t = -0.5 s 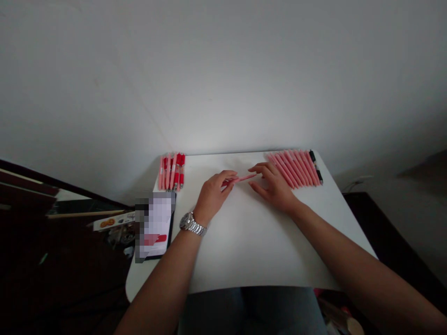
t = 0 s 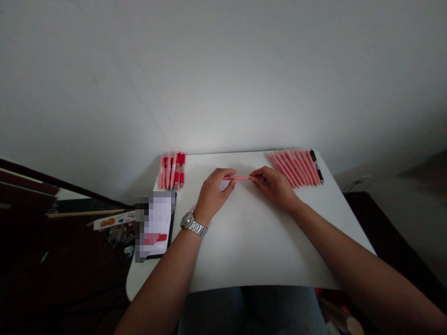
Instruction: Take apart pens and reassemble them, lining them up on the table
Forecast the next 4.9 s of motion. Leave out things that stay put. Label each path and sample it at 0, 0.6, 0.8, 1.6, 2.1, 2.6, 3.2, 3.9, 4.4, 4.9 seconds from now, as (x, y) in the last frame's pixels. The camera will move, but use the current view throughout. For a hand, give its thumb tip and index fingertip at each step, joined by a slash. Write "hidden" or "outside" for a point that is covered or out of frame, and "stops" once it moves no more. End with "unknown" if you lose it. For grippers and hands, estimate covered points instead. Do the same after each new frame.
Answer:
right hand: (251, 180)/(251, 178) (250, 184)/(249, 179) (248, 189)/(246, 182) (250, 185)/(246, 185) (250, 185)/(246, 186) (249, 184)/(248, 186) (248, 184)/(247, 185) (248, 185)/(245, 182) stops

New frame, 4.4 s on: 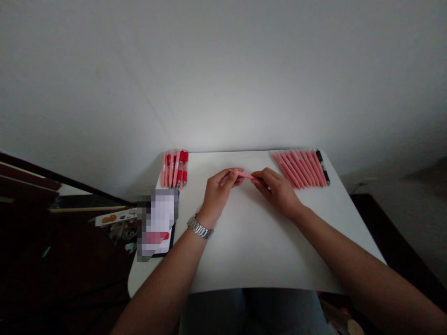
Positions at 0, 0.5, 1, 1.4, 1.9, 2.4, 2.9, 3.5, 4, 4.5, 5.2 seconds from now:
left hand: (237, 171)/(244, 172) (239, 172)/(244, 175) (242, 175)/(244, 172) (240, 174)/(241, 172) (240, 174)/(240, 173) (241, 174)/(240, 174) (241, 174)/(240, 175) (243, 176)/(241, 173) (242, 175)/(239, 175) (243, 174)/(241, 173) (237, 172)/(234, 171)

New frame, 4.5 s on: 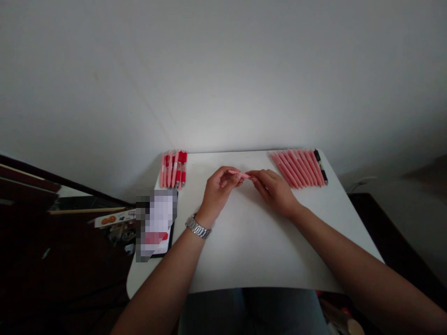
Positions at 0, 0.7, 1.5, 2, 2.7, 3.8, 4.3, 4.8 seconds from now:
pink pen barrel: (247, 176) (255, 177) (257, 176) (258, 175) (258, 176) stops
short pink pen grip section: (235, 172) (238, 172) (232, 169) (226, 172) (226, 173) (228, 176) hidden hidden
left hand: (241, 175)/(240, 174) (235, 172)/(233, 172) (228, 168)/(227, 167) (224, 167)/(223, 168) (229, 178)/(225, 173) (233, 176)/(228, 178) (235, 175)/(233, 171) (239, 177)/(238, 174)

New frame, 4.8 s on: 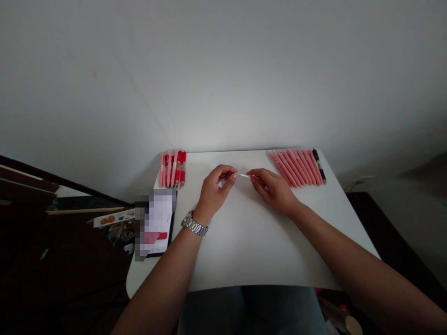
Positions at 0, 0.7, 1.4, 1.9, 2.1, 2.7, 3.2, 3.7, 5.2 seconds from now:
small metal spring: (236, 174) (232, 169) (225, 169) (223, 169) (223, 170) (223, 176) hidden hidden (215, 211)
left hand: (237, 176)/(236, 173) (229, 168)/(225, 170) (226, 169)/(221, 169) (225, 173)/(220, 167) (224, 174)/(221, 168) (223, 179)/(223, 175) (223, 179)/(223, 174) (223, 179)/(223, 173) (216, 176)/(221, 173)

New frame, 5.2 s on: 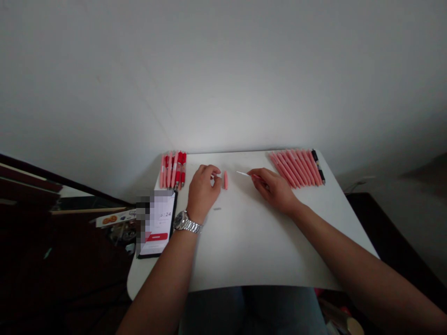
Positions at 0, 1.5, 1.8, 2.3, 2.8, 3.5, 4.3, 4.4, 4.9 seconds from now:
small metal spring: (217, 208) (217, 208) (209, 214) (220, 186) (224, 179) stops
left hand: (215, 177)/(220, 174) (207, 215)/(204, 213) (207, 213)/(207, 217) (215, 184)/(215, 187) (223, 174)/(220, 178) (215, 171)/(216, 173) (241, 178)/(242, 177) stops

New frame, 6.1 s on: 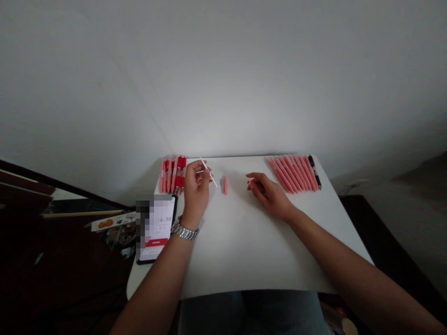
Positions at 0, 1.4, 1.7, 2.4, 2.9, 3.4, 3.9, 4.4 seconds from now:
pink pen barrel: (251, 181) (252, 182) (252, 182) (251, 185) (249, 185) (247, 188) (244, 187) (242, 178)
left hand: (209, 170)/(206, 165) (214, 183)/(219, 180) (216, 182)/(219, 180) (217, 181)/(219, 177) (234, 186)/(236, 182) (241, 191)/(242, 188) (241, 190)/(242, 188) (231, 182)/(232, 179)
right hand: (252, 188)/(248, 178) (253, 188)/(249, 178) (253, 188)/(248, 179) (252, 188)/(252, 184) (251, 189)/(251, 186) (248, 193)/(247, 190) (248, 192)/(245, 188) (254, 183)/(253, 178)

